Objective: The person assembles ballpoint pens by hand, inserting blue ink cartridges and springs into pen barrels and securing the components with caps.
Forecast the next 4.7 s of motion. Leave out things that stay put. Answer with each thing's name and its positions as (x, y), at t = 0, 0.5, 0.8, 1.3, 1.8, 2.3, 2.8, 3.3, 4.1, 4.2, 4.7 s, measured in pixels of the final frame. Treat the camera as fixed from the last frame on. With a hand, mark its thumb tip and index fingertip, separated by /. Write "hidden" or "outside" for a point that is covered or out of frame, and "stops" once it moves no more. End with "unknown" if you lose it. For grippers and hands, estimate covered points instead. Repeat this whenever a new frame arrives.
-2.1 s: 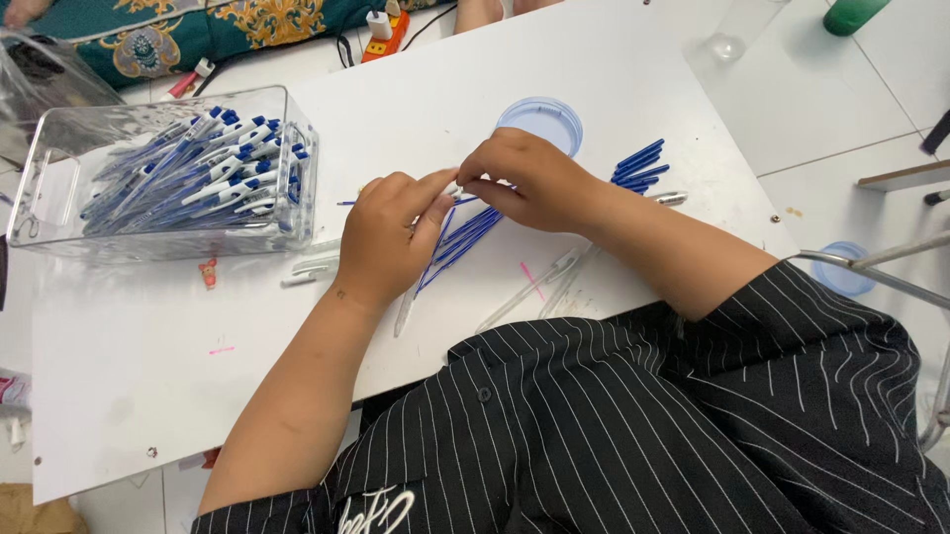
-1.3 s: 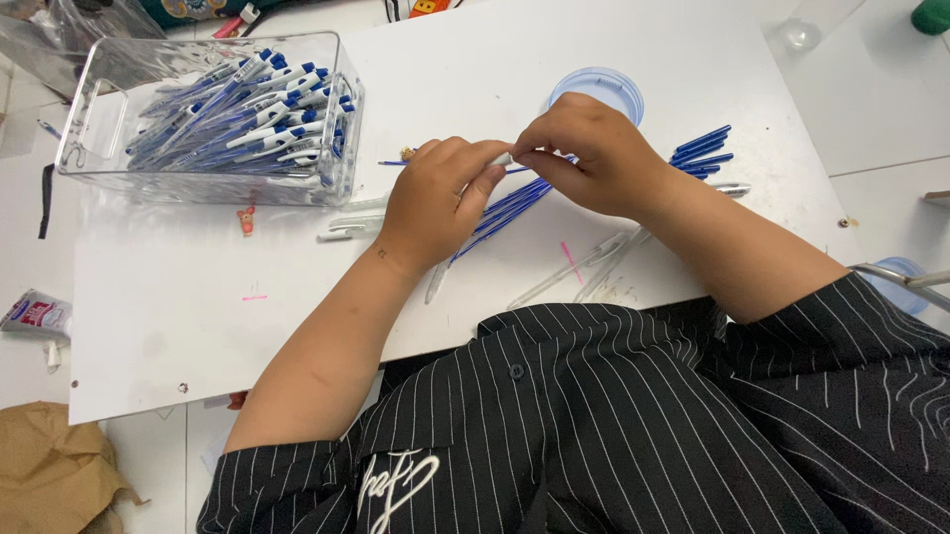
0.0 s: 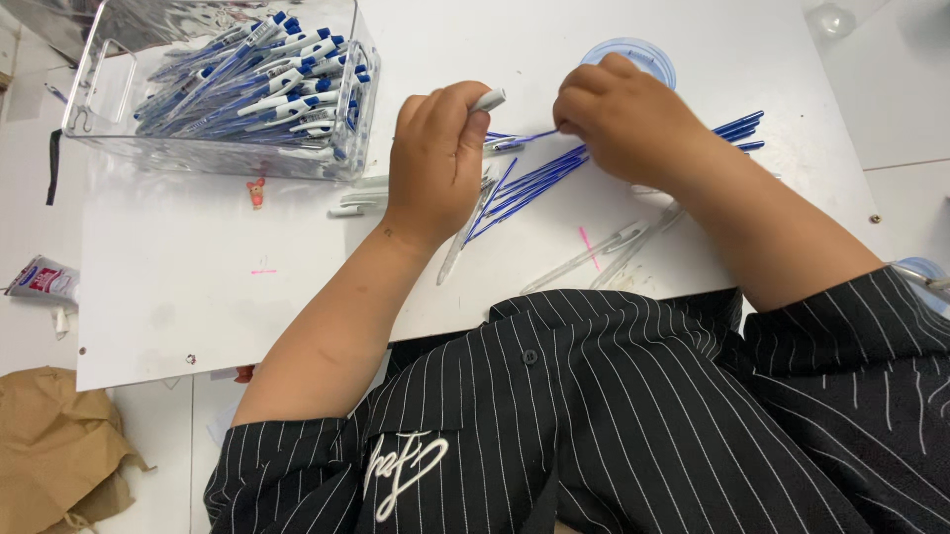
clear pen barrel with white clip: (478, 107) (501, 130) (509, 134) (523, 149) (511, 137) (513, 137) (511, 135) (514, 142) (521, 147) stops
thin blue ink cartridge: (540, 135) (626, 59) (617, 65) (582, 119) hidden hidden hidden hidden hidden hidden hidden
blue pen plunger cap: hidden hidden hidden hidden (656, 171) (625, 165) (575, 121) (569, 121) (577, 113) (569, 110) hidden
left hand: (478, 114)/(493, 107) (507, 129)/(521, 124) (512, 140)/(526, 127) (528, 155)/(541, 146) (509, 147)/(510, 140) (515, 148)/(515, 138) (515, 138)/(523, 143) (517, 152)/(523, 150) (523, 162)/(530, 120) (521, 158)/(524, 118) (527, 163)/(535, 119)
right hand: (570, 120)/(567, 126) (618, 69)/(636, 47) (598, 85)/(616, 61) (560, 143)/(557, 127) (683, 162)/(670, 162) (645, 157)/(640, 166) (602, 128)/(596, 120) (598, 118)/(593, 115) (569, 127)/(567, 101) (578, 107)/(580, 97) (569, 113)/(572, 120)

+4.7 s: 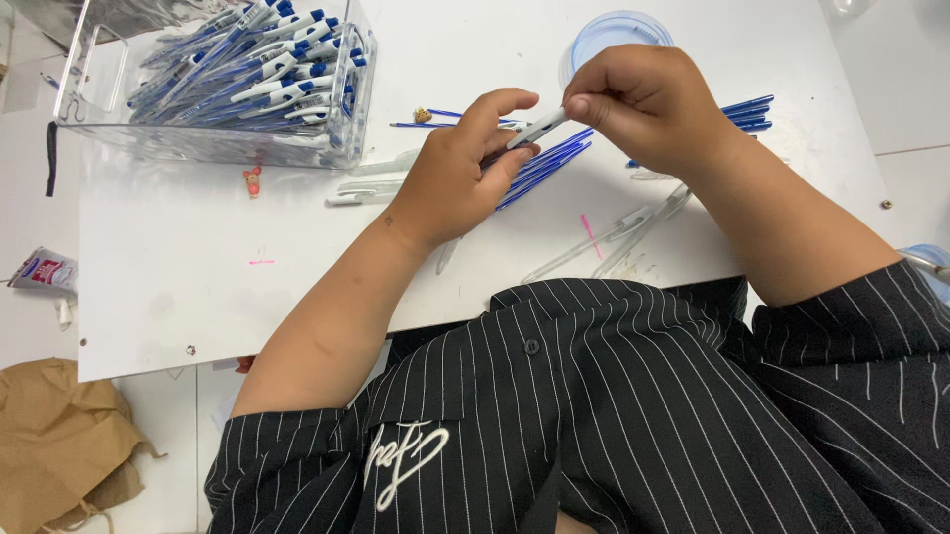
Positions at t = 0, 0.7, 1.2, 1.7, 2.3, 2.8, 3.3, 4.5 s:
clear pen barrel with white clip: (520, 139) (278, 17) (238, 41) stops
clear pen barrel with white clip: hidden (471, 141) (471, 141) (490, 143) (489, 145) (496, 130) (498, 119) (495, 118)
left hand: (526, 153)/(535, 107) (275, 54)/(282, 10) (400, 73)/(423, 39) (483, 153)/(492, 145) (472, 147)/(485, 144) (485, 135)/(492, 133) (487, 128)/(489, 127) (484, 125)/(488, 123)

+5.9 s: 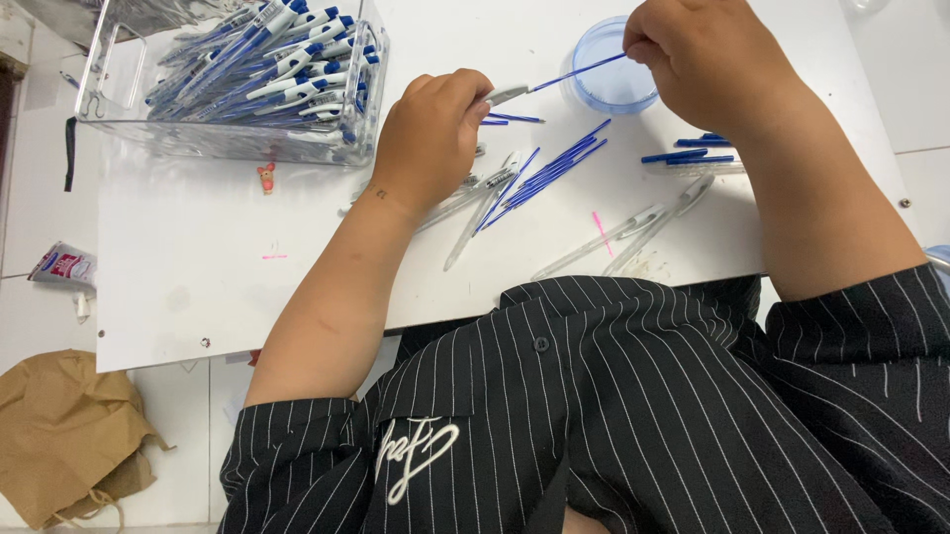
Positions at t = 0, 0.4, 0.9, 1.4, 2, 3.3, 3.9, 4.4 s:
clear pen barrel with white clip: (493, 99) (492, 98) (507, 112) (499, 102) (502, 110) (514, 107) (521, 121) (529, 128)
thin blue ink cartridge: (582, 70) (585, 63) (563, 93) (533, 90) (540, 96) hidden hidden hidden
blue pen plunger cap: (671, 157) (671, 157) (671, 157) (661, 156) (622, 143) (577, 88) (568, 105) hidden
left hand: (478, 106)/(480, 107) (477, 106)/(479, 107) (496, 119)/(497, 120) (482, 111)/(483, 112) (489, 117)/(490, 119) (502, 114)/(508, 112) (510, 128)/(516, 123) (521, 133)/(527, 135)
right hand: (650, 42)/(642, 52) (650, 40)/(642, 49) (596, 78)/(586, 59) (666, 143)/(656, 150) (642, 137)/(627, 141) (587, 84)/(582, 78) (570, 103)/(573, 99) (565, 113)/(573, 110)

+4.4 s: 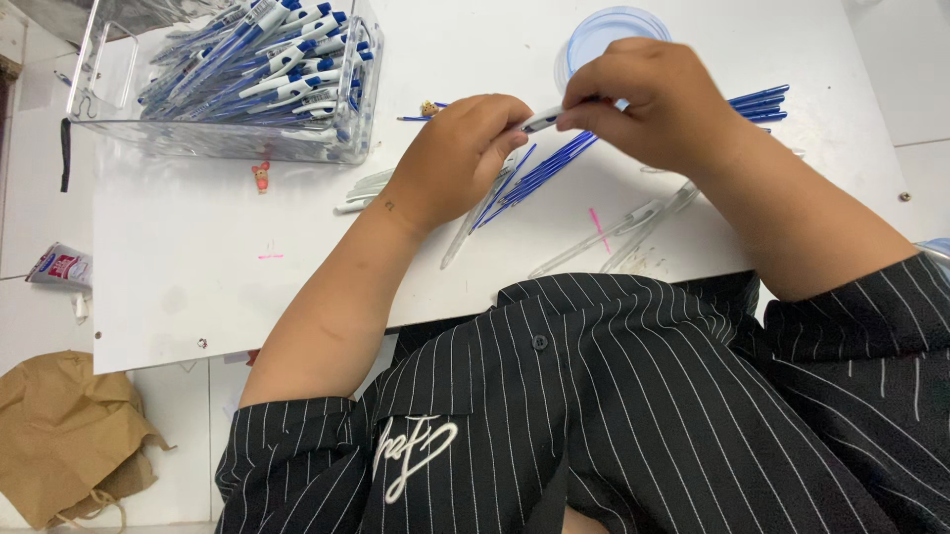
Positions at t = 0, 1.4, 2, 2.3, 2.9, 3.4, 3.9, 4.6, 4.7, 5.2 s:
clear pen barrel with white clip: (525, 126) (523, 118) (524, 99) (525, 98) (536, 107) hidden hidden hidden hidden hidden
clear pen barrel with white clip: hidden hidden hidden hidden hidden (424, 159) (424, 159) (471, 142) (479, 138) (484, 149)
left hand: (517, 132)/(523, 133) (513, 130)/(518, 125) (501, 119)/(512, 112) (503, 118)/(512, 115) (512, 127)/(524, 111) (337, 53)/(348, 21) (354, 53)/(352, 16) (471, 151)/(470, 136) (478, 150)/(479, 132) (486, 156)/(483, 144)
right hand: (562, 111)/(570, 108) (577, 86)/(579, 99) (595, 71)/(588, 73) (596, 70)/(589, 68) (595, 61)/(605, 116) outside/(640, 34) (636, 21)/(639, 22) (648, 42)/(653, 42) (625, 63)/(623, 60) (617, 101)/(606, 91)

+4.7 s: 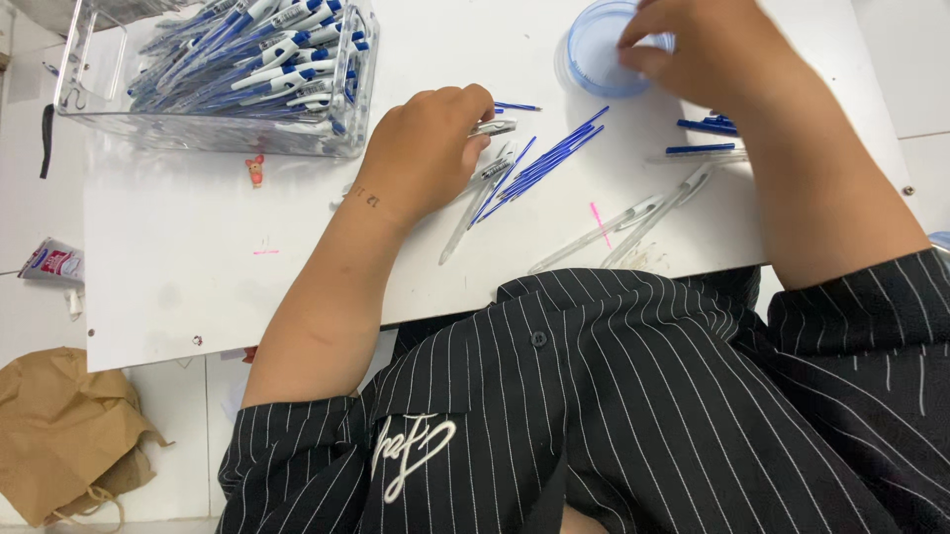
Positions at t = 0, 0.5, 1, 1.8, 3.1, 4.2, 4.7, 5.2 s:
clear pen barrel with white clip: (478, 129) (483, 140) (483, 141) (486, 132) (479, 103) (489, 107) (489, 107) (472, 91)
thin blue ink cartridge: (503, 105) (503, 105) (503, 105) (503, 105) (504, 107) (586, 29) (588, 54) hidden
left hand: (477, 141)/(478, 122) (485, 148)/(482, 136) (486, 148)/(483, 136) (491, 142)/(487, 128) (488, 114)/(479, 98) (497, 116)/(490, 102) (500, 117)/(494, 104) (483, 103)/(475, 86)
right hand: (628, 52)/(625, 49) (619, 91)/(607, 81) (623, 92)/(601, 70) (608, 69)/(599, 61) (543, 123)/(538, 115) (590, 45)/(580, 40) (550, 82)/(546, 71) (591, 62)/(595, 58)

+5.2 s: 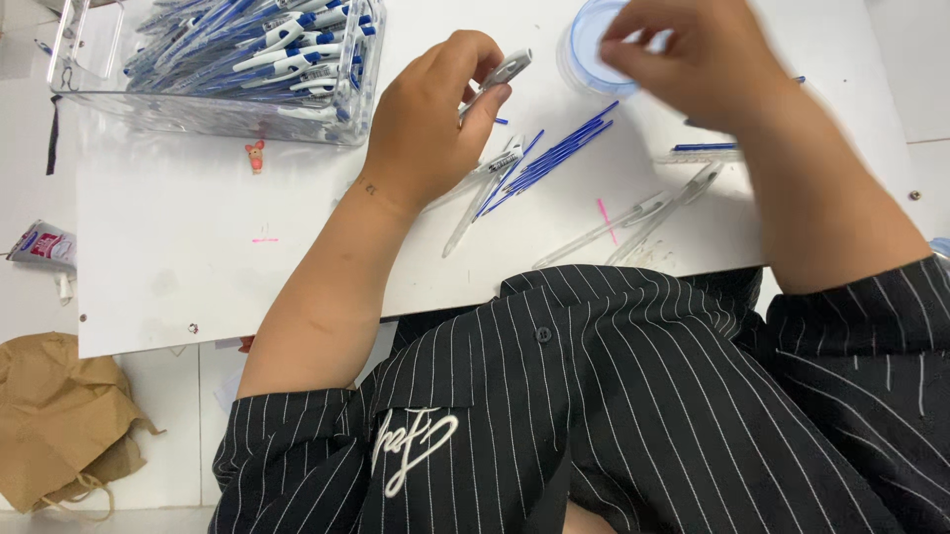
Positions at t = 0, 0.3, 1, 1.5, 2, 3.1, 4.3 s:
clear pen barrel with white clip: (490, 82) (496, 93) (502, 104) (510, 99) (517, 98) (517, 94) (524, 83)
blue pen plunger cap: hidden (718, 126) (642, 107) (585, 72) (576, 84) (576, 73) (588, 61)
left hand: (498, 94)/(491, 77) (495, 107)/(489, 91) (505, 117)/(499, 103) (513, 112)/(513, 99) (514, 109)/(521, 93) (525, 109)/(528, 70) (507, 101)/(497, 103)
right hand: (607, 57)/(612, 53) (706, 112)/(712, 112) (670, 117)/(663, 114) (620, 67)/(610, 63) (588, 79)/(586, 78) (593, 56)/(599, 60) (599, 64)/(592, 62)

